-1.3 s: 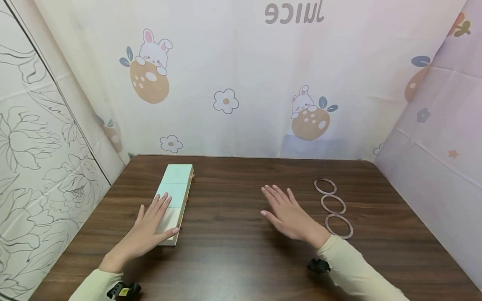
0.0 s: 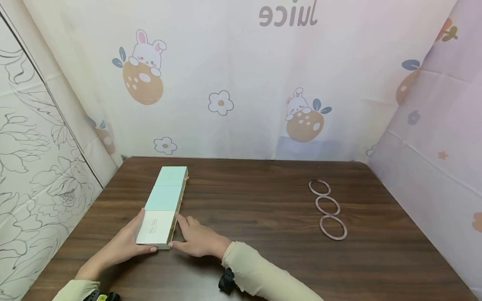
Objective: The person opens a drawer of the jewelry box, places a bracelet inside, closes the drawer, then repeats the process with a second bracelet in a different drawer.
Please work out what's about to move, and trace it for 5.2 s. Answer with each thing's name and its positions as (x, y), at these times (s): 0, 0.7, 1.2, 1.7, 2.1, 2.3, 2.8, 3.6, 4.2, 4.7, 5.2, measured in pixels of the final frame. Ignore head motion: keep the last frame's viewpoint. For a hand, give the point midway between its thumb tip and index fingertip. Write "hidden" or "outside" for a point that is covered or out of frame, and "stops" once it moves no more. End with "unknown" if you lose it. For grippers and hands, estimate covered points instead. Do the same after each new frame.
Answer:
white jewelry box with sliding drawer: (156, 229) (157, 228) (160, 229) (162, 233) (176, 232) (184, 230) (207, 225) (235, 215) (242, 215) stops
left hand: (156, 228) (156, 229) (158, 232) (161, 234) (174, 233) (184, 229) (206, 223) (235, 213) (243, 214) stops
right hand: (178, 229) (172, 234) (173, 236) (177, 240) (190, 239) (199, 235) (225, 230) (255, 220) (261, 220) (262, 214) (266, 211)

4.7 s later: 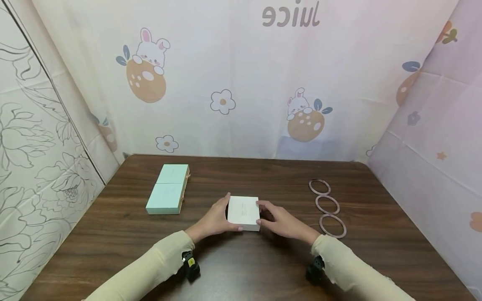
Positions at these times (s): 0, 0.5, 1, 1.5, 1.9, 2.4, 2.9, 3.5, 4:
right hand: (263, 213) (267, 209) (266, 210) (267, 211) (267, 212) (271, 212) (273, 212) (275, 213) (279, 213)

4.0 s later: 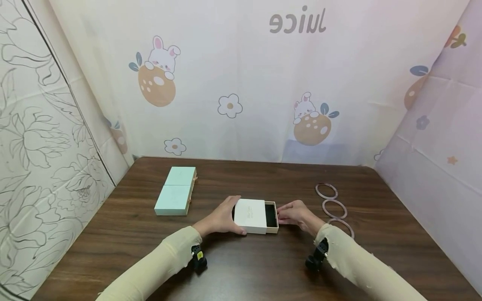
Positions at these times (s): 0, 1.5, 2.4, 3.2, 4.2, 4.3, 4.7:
right hand: (285, 216) (291, 216) (296, 217) (299, 218) (304, 216) (308, 214) (332, 211)

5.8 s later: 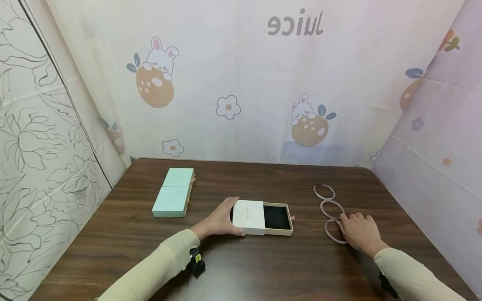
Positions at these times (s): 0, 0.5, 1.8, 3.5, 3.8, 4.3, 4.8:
pale purple bangle bracelet: (337, 231) (336, 230) (323, 218) (280, 216) (278, 216) stops
right hand: (351, 226) (350, 226) (340, 217) (297, 211) (293, 212) (291, 211) (290, 209)

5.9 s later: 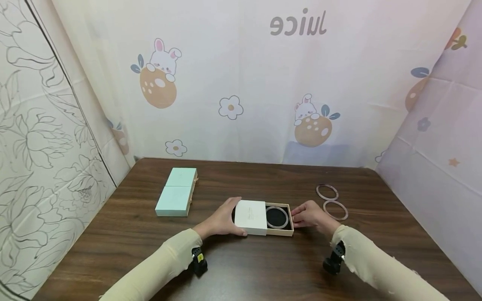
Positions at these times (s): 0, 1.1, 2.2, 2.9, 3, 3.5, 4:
right hand: (299, 220) (286, 219) (279, 219) (276, 219) (275, 219) (273, 218) (271, 216)

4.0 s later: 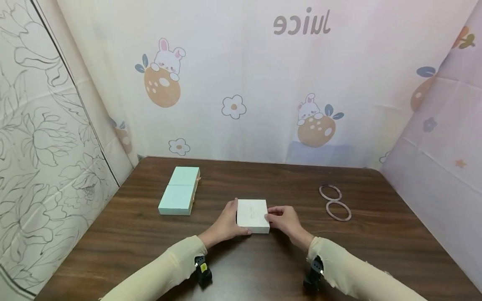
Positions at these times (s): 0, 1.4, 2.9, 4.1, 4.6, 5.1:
white jewelry box with sliding drawer: (253, 216) (258, 183) (261, 178) stops
left hand: (251, 215) (259, 183) (264, 179) (243, 176) (198, 185) (177, 196)
right hand: (274, 216) (278, 184) (281, 179) (254, 183) (229, 187) (208, 193)

